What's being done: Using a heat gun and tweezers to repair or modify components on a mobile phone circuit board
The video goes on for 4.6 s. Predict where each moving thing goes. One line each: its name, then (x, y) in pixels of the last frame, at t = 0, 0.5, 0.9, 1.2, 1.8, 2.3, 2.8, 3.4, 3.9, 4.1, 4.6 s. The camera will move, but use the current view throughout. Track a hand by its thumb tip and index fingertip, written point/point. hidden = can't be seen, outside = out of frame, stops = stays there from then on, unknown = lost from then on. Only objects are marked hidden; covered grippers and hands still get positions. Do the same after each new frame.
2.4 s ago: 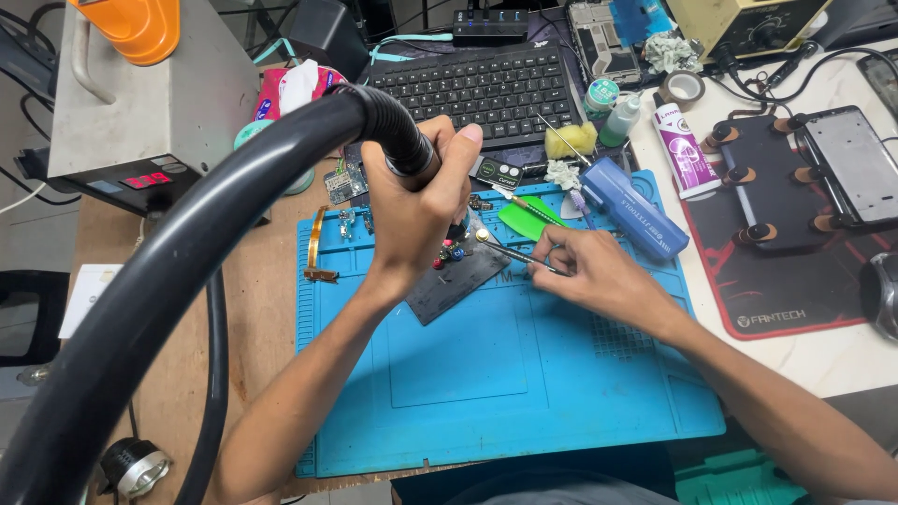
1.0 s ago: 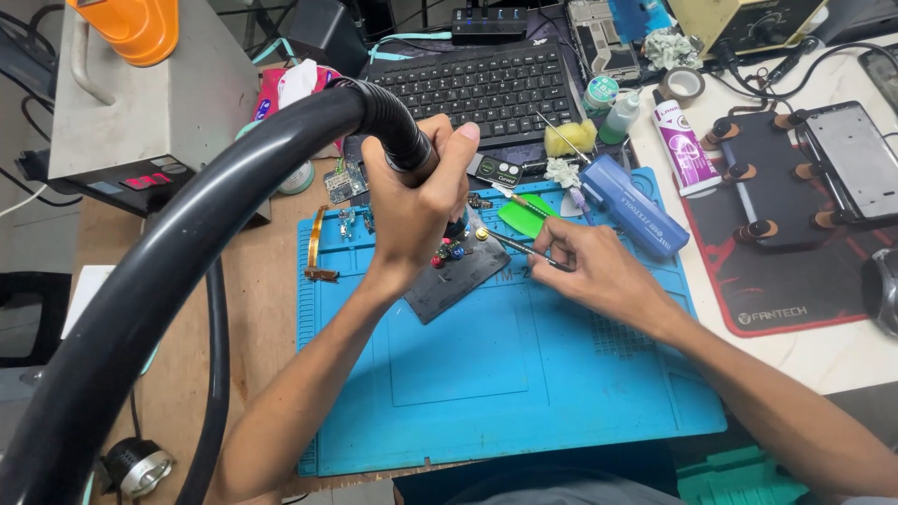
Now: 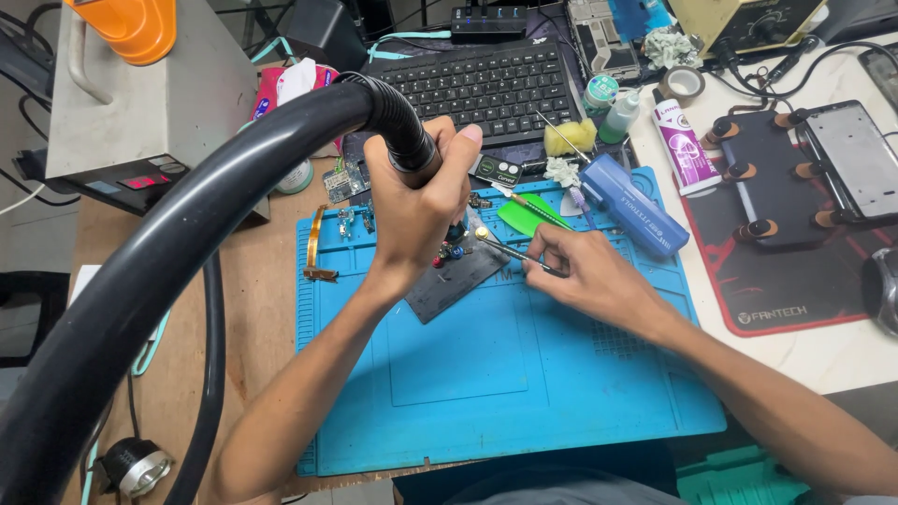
right hand: (523, 267)/(535, 267) (521, 271)/(532, 270) (518, 272)/(527, 273) (514, 274)/(520, 276) (513, 274)/(512, 274) (512, 274)/(510, 273) (516, 272)/(515, 271) stops

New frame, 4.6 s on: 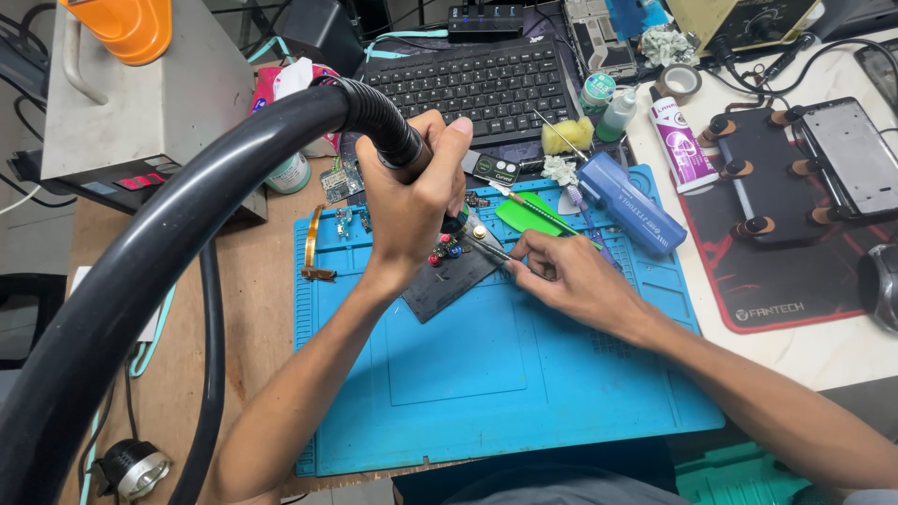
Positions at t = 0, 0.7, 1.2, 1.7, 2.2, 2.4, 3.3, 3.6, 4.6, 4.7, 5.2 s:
black heat gun with hose: (413, 163) (414, 163) (414, 163) (405, 178) (318, 239) (238, 282) outside outside outside outside (43, 176)
metal tweezers: (507, 260) (507, 260) (507, 259) (513, 271) (497, 285) (491, 285) (342, 367) (307, 419) (311, 359) (312, 356) (321, 350)
left hand: (465, 124)/(454, 187) (465, 123)/(458, 185) (465, 125)/(457, 187) (456, 131)/(447, 198) (350, 191)/(359, 251) (198, 277)/(240, 312) outside outside outside/(2, 243) outside/(31, 234) (34, 255)/(94, 215)
right hand: (515, 266)/(514, 267) (514, 265)/(515, 266) (513, 266)/(515, 269) (514, 281)/(526, 281) (507, 296)/(520, 297) (501, 295)/(509, 299) (355, 376)/(347, 368) (299, 418)/(268, 410) (321, 326)/(299, 350) (328, 321)/(304, 346) (332, 315)/(312, 337)

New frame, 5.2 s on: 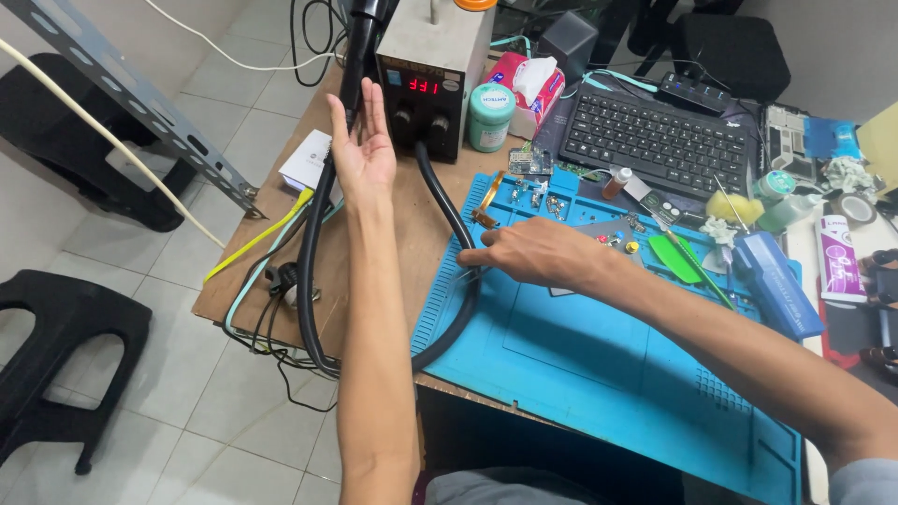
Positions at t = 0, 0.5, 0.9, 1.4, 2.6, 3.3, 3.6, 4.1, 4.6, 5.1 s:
black heat gun with hose: (358, 50) (357, 61) (369, 75) stops
metal tweezers: (474, 271) (473, 273) (467, 275) (467, 275) (334, 255) (459, 246) (596, 232) (677, 261) (660, 273) (662, 268)
black and silver headlamp: (290, 285) (290, 285) (290, 285) (290, 285) (288, 263) (298, 254) (314, 260) (300, 253) stops
left hand: (331, 99)/(356, 94) (334, 116)/(363, 116) (354, 125)/(390, 133) (289, 241)/(295, 225) (302, 264)/(301, 253) (321, 246)/(313, 224) (339, 247)/(326, 229) (419, 238)/(402, 223) (600, 197)/(599, 196) (592, 206)/(589, 212)
right hand: (501, 247)/(469, 259) (504, 250)/(465, 257) (496, 263)/(456, 264) (494, 270)/(462, 268) (343, 256)/(320, 249) (486, 254)/(450, 227) (610, 242)/(608, 228) (688, 269)/(689, 256) (683, 279)/(681, 267) (683, 273)/(676, 258)

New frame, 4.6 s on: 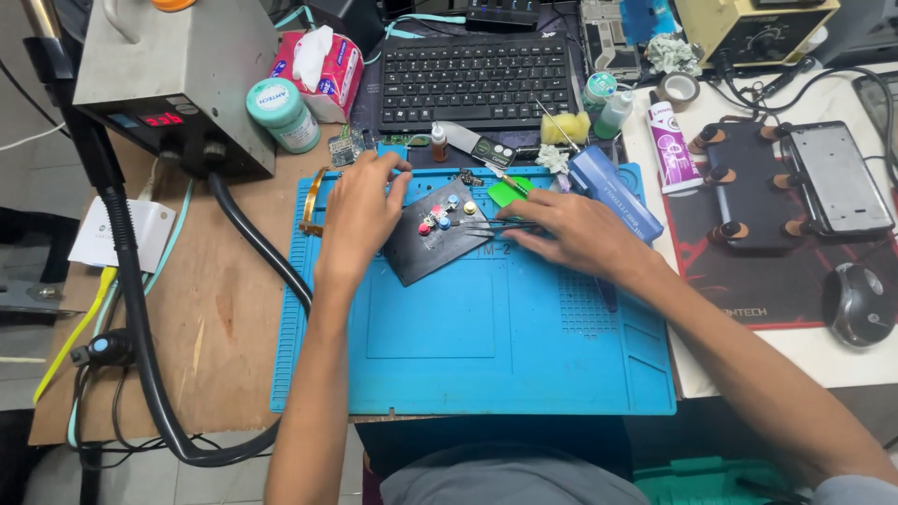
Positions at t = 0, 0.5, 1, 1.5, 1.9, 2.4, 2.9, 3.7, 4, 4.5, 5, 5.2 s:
metal tweezers: (500, 227) (499, 219) (506, 211) (507, 215) (500, 223) (528, 257) stops
small translucent dropper bottle: (613, 115) (613, 115) (613, 115) (613, 115) (613, 115) (613, 115) (613, 115) (611, 94) (555, 88) (509, 182) (510, 196) (508, 199)
crumpled tissue wad: (553, 159) (553, 159) (553, 159) (553, 159) (553, 159) (554, 158) (576, 150) (681, 91) (645, 124) (588, 178) stops
left hand: (407, 175)/(409, 172) (407, 184)/(410, 190) (406, 183)/(410, 185) (408, 183)/(412, 185) (406, 182)/(412, 183) (424, 163)/(424, 167) (515, 102)/(511, 109) (625, 108)/(639, 79) (579, 94)/(596, 49) (531, 192)/(536, 120) (533, 203)/(550, 156) (532, 202)/(553, 157)
right hand: (509, 233)/(504, 220) (507, 226)/(499, 213) (508, 220)/(502, 212) (508, 222)/(506, 211) (505, 240)/(520, 239) (554, 166)/(558, 147) (584, 142)/(587, 143) (709, 72)/(689, 82) (643, 96)/(642, 132) (547, 159)/(546, 148) (553, 159)/(550, 161) (555, 161)/(550, 164)

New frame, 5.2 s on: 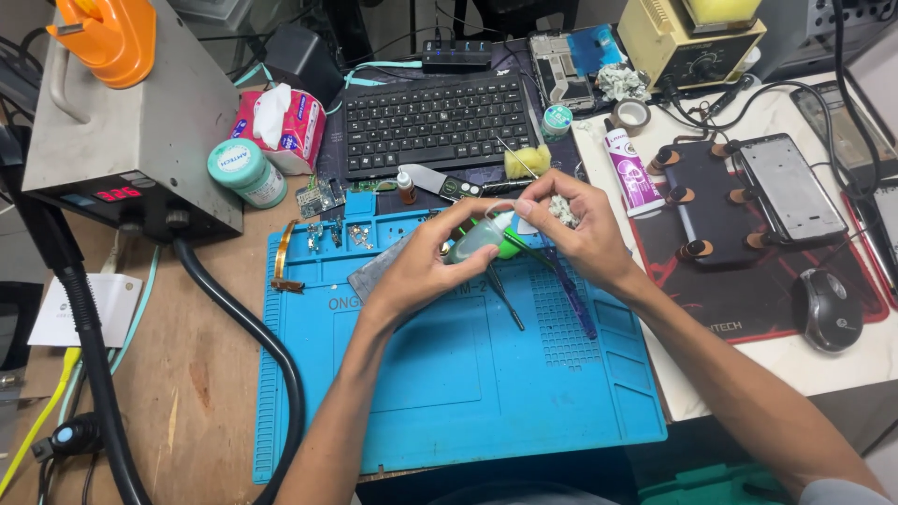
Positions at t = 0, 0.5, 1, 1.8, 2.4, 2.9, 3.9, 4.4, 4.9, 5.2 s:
small translucent dropper bottle: (477, 240) (469, 247) (463, 252) (470, 247) (478, 249) (483, 248) (468, 226) (458, 217) stops
crumpled tissue wad: (561, 210) (563, 216) (560, 224) (561, 218) (569, 212) (562, 218) (567, 183) (561, 186) (554, 188) (550, 192)
left hand: (499, 246)/(515, 199) (486, 259)/(508, 222) (480, 272)/(508, 234) (496, 265)/(508, 218) (496, 263)/(515, 227) (516, 258)/(523, 213) (491, 229)/(470, 170) (483, 216)/(460, 165) (477, 215)/(451, 160) (476, 217)/(446, 162)
right hand: (517, 202)/(513, 205) (515, 215)/(513, 221) (512, 228)/(513, 237) (511, 223)/(509, 218) (521, 224)/(525, 225) (526, 230)/(525, 226) (545, 196)/(540, 167) (538, 186)/(526, 191) (536, 191)/(522, 154) (553, 204)/(516, 201)

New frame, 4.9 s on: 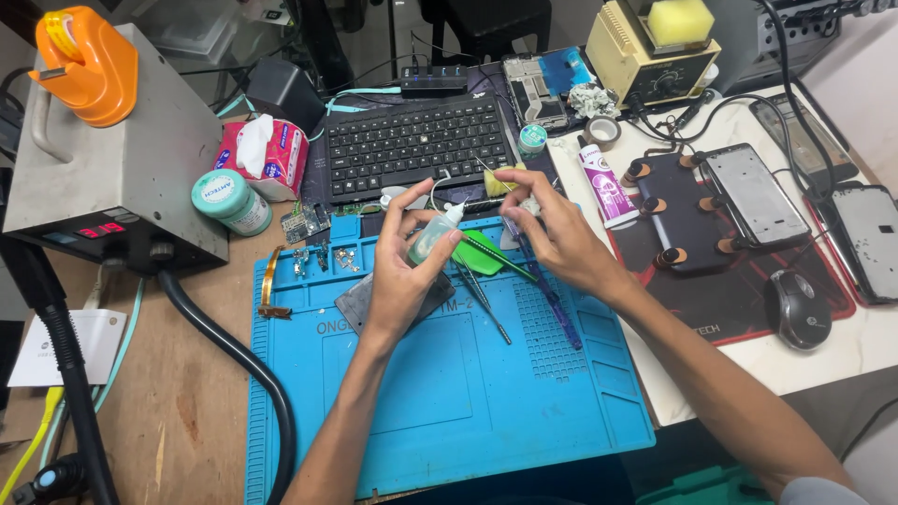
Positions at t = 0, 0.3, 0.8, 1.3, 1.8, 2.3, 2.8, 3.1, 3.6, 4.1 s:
small translucent dropper bottle: (434, 234) (433, 234) (426, 231) (429, 225) (435, 226) (435, 232) (434, 234) (435, 234) (436, 233) (388, 206)
crumpled tissue wad: (529, 206) (526, 210) (515, 204) (502, 202) (489, 221) (484, 227) (485, 227) (485, 228) (484, 226) (490, 215)
left hand: (456, 235)/(429, 183) (455, 237)/(424, 185) (451, 231)/(421, 210) (448, 226)/(430, 204) (452, 230)/(445, 203) (451, 233)/(451, 210) (451, 234)/(452, 213) (451, 234)/(453, 215) (454, 234)/(451, 212) (395, 204)/(363, 195)
right hand: (512, 210)/(497, 175) (529, 221)/(494, 219) (497, 221)/(496, 202) (505, 204)/(497, 180) (494, 223)/(489, 212) (486, 230)/(483, 218) (487, 231)/(485, 219) (487, 231)/(483, 220) (487, 230)/(482, 220) (496, 215)/(489, 203)

